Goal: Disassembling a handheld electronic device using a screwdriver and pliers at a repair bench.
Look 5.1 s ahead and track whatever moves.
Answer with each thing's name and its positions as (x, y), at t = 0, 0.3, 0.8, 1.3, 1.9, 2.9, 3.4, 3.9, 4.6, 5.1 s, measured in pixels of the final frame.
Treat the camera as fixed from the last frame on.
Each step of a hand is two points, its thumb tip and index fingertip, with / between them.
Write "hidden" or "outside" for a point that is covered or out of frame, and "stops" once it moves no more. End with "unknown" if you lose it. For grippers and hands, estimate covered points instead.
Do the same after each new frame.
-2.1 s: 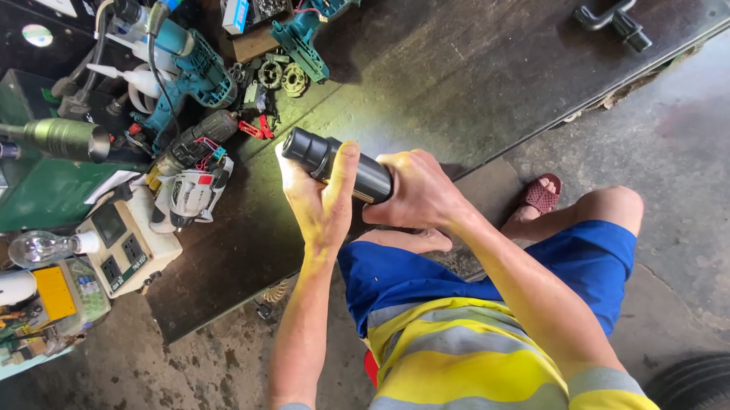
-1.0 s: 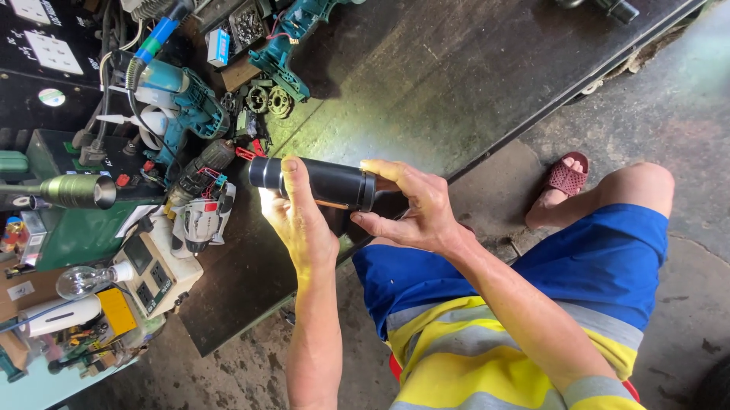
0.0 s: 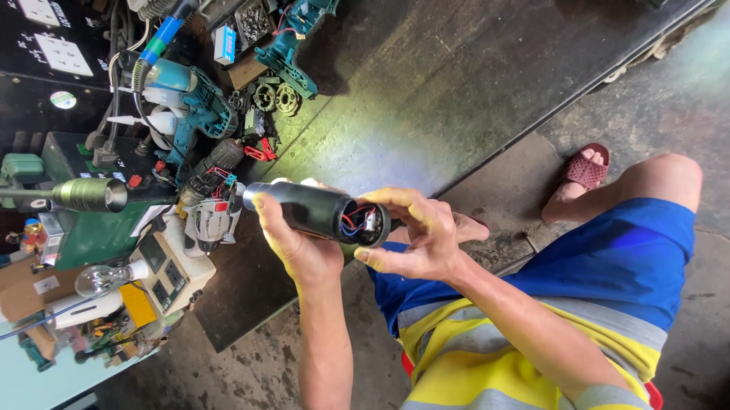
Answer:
black massage gun with gold trim: (315, 212) (306, 226) (311, 231) (305, 224) (306, 214) (312, 209) (329, 198) (332, 185) stops
left hand: (256, 195)/(289, 189) (251, 213)/(293, 199) (259, 216)/(303, 196) (256, 206)/(297, 186) (258, 195)/(299, 177) (245, 213)/(283, 187) (257, 216)/(276, 186) (280, 202)/(275, 200) (251, 200)/(266, 179) (238, 221)/(282, 210)
right hand: (358, 254)/(370, 196) (335, 281)/(357, 230) (331, 284)/(349, 263) (349, 286)/(335, 277) (354, 265)/(334, 269) (361, 248)/(387, 201) (370, 224)/(402, 153) (357, 257)/(395, 154) (361, 265)/(377, 194) (384, 243)/(400, 166)

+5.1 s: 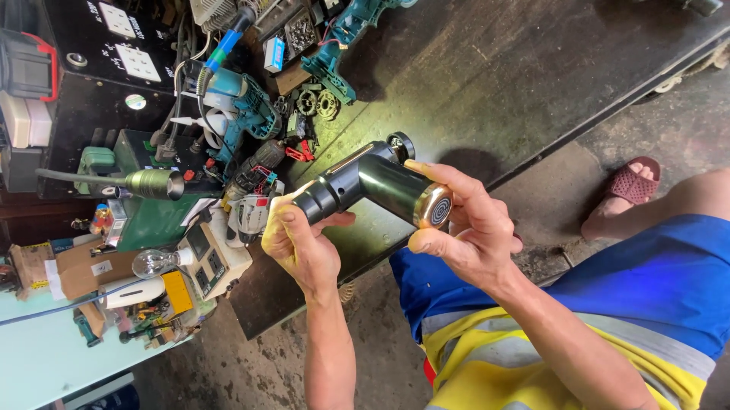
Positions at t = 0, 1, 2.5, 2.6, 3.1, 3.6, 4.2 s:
black massage gun with gold trim: (367, 184) (378, 181) (371, 183) (370, 179) (333, 177) (334, 173) (328, 195)
left hand: (280, 211)/(319, 205) (363, 248)/(323, 213) (345, 185)/(368, 172) (345, 188)/(361, 165) (319, 194)/(329, 165) (318, 194)/(338, 163) (321, 191)/(346, 160)
right hand: (413, 239)/(432, 167) (403, 221)/(428, 166) (397, 200)/(400, 158) (400, 197)/(401, 157) (445, 209)/(435, 200) (459, 224)/(448, 212) (458, 236)/(450, 226)

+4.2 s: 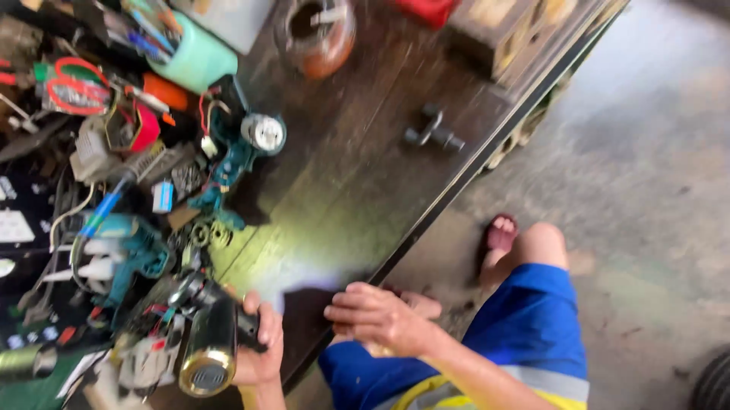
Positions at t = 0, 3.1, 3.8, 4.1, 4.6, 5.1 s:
black massage gun with gold trim: (214, 330) (267, 284) (282, 280) (293, 280) (305, 279) (292, 280)
yellow and black handled screwdriver: hidden (422, 309) (370, 329) (378, 320) (388, 314) (381, 324)
left hand: (207, 328)/(230, 291) (237, 295)/(270, 262) (258, 291)/(289, 271) (276, 285)/(278, 285) (284, 287)/(288, 270) (260, 288)/(279, 280)
right hand: (341, 337)/(335, 328) (478, 289)/(493, 307) (420, 342)/(431, 329) (400, 313)/(410, 310) (401, 333)/(397, 313) (401, 328)/(393, 297)

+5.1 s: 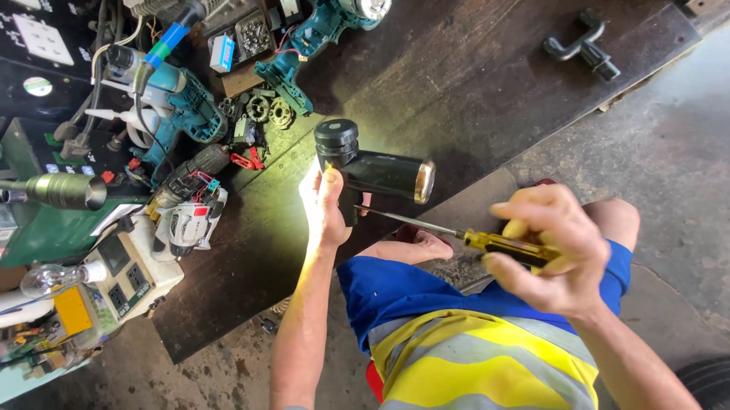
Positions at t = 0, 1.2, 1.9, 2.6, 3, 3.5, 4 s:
black massage gun with gold trim: (360, 171) (338, 160) (336, 161) (339, 165) (340, 162) stops
yellow and black handled screwdriver: (465, 237) (456, 210) (456, 210) (459, 222) (462, 217) (465, 212) (466, 212)
left hand: (328, 169)/(345, 168) (295, 160)/(344, 158) (296, 159)/(343, 159) (295, 160)/(336, 142) (297, 160)/(342, 147) (309, 162)/(346, 150) (311, 164)/(343, 153)
right hand: (484, 246)/(493, 211) (510, 223)/(520, 208) (496, 250)/(519, 202) (506, 236)/(515, 217) (499, 230)/(529, 208) (503, 255)/(527, 199) (490, 246)/(539, 212)

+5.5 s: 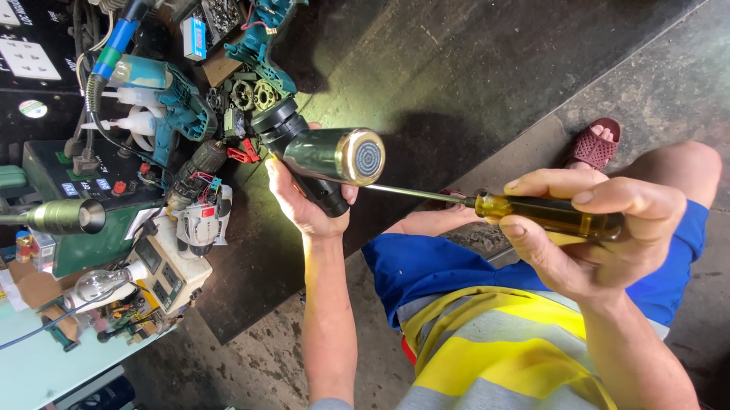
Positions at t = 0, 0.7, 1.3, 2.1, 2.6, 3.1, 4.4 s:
yellow and black handled screwdriver: (485, 204) (471, 199) (456, 201) (455, 192) (457, 204) (460, 191) (456, 197)
left hand: (272, 164)/(319, 131) (285, 166)/(329, 132) (276, 163)/(324, 132) (287, 161)/(329, 145) (282, 161)/(331, 142) (283, 161)/(328, 142) (280, 161)/(325, 137)
right hand: (512, 224)/(593, 207) (495, 214)/(528, 193) (532, 205)/(520, 190) (531, 197)/(526, 185) (511, 212)/(539, 195) (527, 199)/(546, 175) (501, 215)/(539, 182)

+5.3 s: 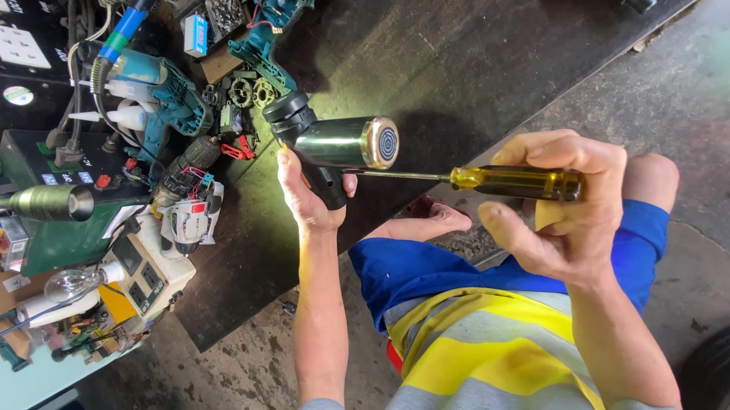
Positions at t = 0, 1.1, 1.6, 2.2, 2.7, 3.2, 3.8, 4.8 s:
black massage gun with gold trim: (321, 143) (316, 147) (318, 146) (320, 145) (320, 144) (327, 138) (327, 117) (323, 104)
yellow and black handled screwdriver: (461, 178) (474, 186) (456, 202) (452, 201) (453, 185) (457, 176) (467, 153) (483, 158)
left hand: (283, 155)/(325, 133) (279, 154)/(313, 136) (281, 153)/(315, 128) (280, 154)/(320, 124) (282, 153)/(328, 137) (293, 145)/(324, 139) (330, 130)/(314, 116) (327, 126)/(291, 96)
right hand: (494, 214)/(546, 166) (523, 192)/(575, 175) (500, 221)/(554, 202) (485, 222)/(527, 198) (496, 203)/(527, 173) (508, 188)/(543, 155) (524, 137)/(532, 133) (528, 150)/(537, 149)

